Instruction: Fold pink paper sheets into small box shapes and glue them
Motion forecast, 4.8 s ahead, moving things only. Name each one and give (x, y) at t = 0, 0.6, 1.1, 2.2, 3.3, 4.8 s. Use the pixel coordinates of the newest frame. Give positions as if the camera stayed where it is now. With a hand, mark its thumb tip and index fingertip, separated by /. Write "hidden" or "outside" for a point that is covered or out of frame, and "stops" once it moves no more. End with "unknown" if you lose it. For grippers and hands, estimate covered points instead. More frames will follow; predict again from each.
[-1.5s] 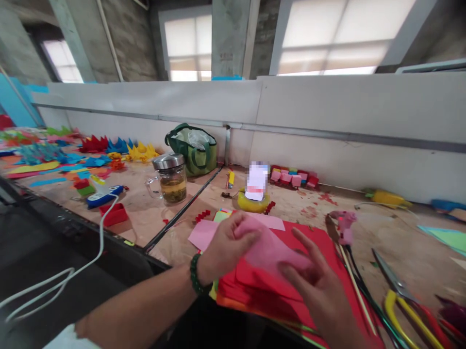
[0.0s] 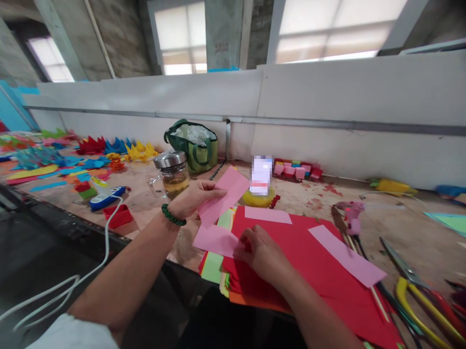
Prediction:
pink paper sheet: (224, 196) (230, 216) (232, 190) (264, 248) (272, 231) (256, 224)
pink paper sheet: (217, 241) (273, 243) hidden (248, 247) (279, 242) (274, 252)
left hand: (228, 193)/(227, 195) (236, 213)/(236, 214) (235, 191)/(234, 194) (266, 244)/(256, 245) (262, 228)/(255, 226) (249, 212)/(245, 209)
right hand: (239, 248)/(241, 243) (288, 252)/(291, 257) unknown

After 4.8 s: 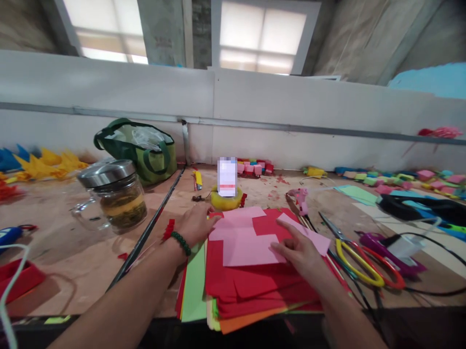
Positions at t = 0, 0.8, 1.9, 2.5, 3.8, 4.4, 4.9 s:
pink paper sheet: (232, 228) (234, 228) (241, 240) (248, 237) (253, 234) (249, 243) (253, 248)
pink paper sheet: (251, 250) (259, 256) (243, 244) (248, 240) (253, 236) (249, 245) hidden
left hand: (224, 218)/(218, 216) (250, 270)/(245, 255) (236, 226)/(228, 236) (238, 238)/(234, 236) (238, 223)/(227, 234) (230, 236)/(226, 240) (246, 269)/(240, 255)
right hand: (272, 240)/(274, 221) (276, 253)/(272, 247) (259, 228)/(265, 232) (266, 226)/(272, 223) (274, 227)/(276, 219) (269, 235)/(268, 227) (267, 243)/(263, 232)

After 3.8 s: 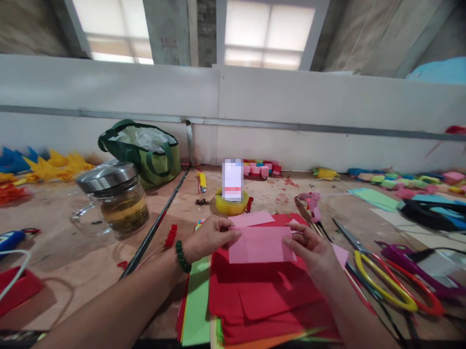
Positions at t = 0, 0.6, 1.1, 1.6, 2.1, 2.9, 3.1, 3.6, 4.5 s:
pink paper sheet: (261, 244) (256, 254) (261, 259) (264, 256) (260, 257) (257, 254) (255, 254) stops
pink paper sheet: (261, 246) (256, 256) hidden hidden hidden hidden hidden hidden hidden
left hand: (244, 233)/(232, 244) (235, 245)/(231, 249) (253, 283)/(246, 266) (243, 270)/(246, 269) (246, 269)/(243, 271) (241, 257)/(237, 263) (240, 255)/(233, 262) (239, 256)/(230, 263) (236, 251)/(230, 257)
right hand: (284, 237)/(286, 227) (278, 245)/(277, 236) (276, 253)/(271, 240) (275, 249)/(273, 234) (279, 269)/(264, 266) (271, 256)/(271, 264) (271, 253)/(270, 260) (272, 255)/(273, 260) (271, 249)/(277, 259)

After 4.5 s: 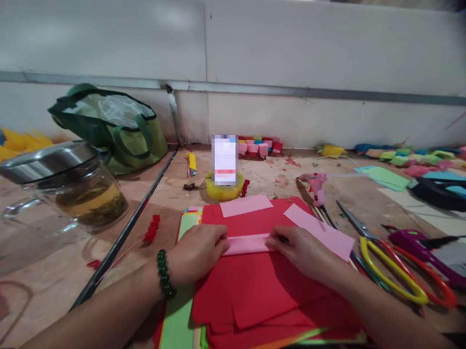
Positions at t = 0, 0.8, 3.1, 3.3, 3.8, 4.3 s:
pink paper sheet: (247, 244) (248, 245) (233, 248) (233, 246) (247, 255) (245, 260)
left hand: (228, 243)/(221, 251) (224, 239)/(222, 246) (199, 267)/(200, 271) (223, 260)/(217, 238) (224, 260)/(228, 263) (228, 273)/(227, 282)
right hand: (268, 239)/(274, 249) (265, 234)/(274, 245) (255, 261)/(254, 264) (256, 261)/(252, 261) (267, 256)/(255, 251) (272, 271)/(266, 276)

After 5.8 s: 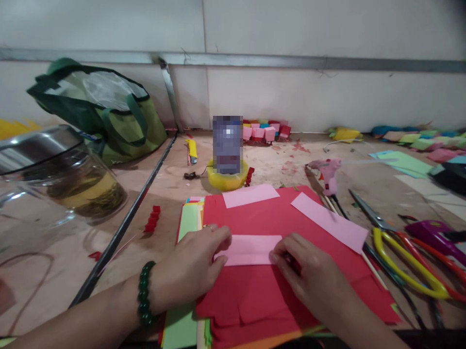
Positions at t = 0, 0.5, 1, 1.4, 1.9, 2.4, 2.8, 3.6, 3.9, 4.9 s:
pink paper sheet: (250, 250) (251, 246) (249, 249) (260, 250) (286, 313) (256, 264) (265, 259) (264, 261) (263, 260) (270, 255)
left hand: (223, 254)/(228, 253) (235, 277)/(246, 266) unknown
right hand: (279, 251)/(280, 262) (266, 275)/(259, 269) (302, 273)/(278, 269) (311, 276)/(291, 273) (319, 287)/(288, 279) (275, 261)/(269, 261) (286, 265)/(281, 268) (282, 252)/(280, 255) (284, 252)/(282, 255) unknown

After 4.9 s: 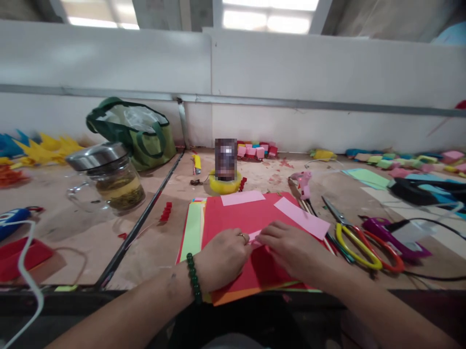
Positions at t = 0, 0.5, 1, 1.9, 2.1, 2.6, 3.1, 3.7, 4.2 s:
pink paper sheet: (254, 237) (253, 238) (250, 239) (260, 242) (261, 240) (257, 237) (245, 215) (258, 216) (232, 203)
left hand: (247, 255)/(245, 258) (244, 253)/(244, 256) (237, 235)/(238, 238) (238, 240)/(241, 241) (253, 240)/(252, 236) (253, 243)/(240, 260) (254, 225)/(245, 238) (234, 221)/(233, 235) (240, 209)/(240, 216)

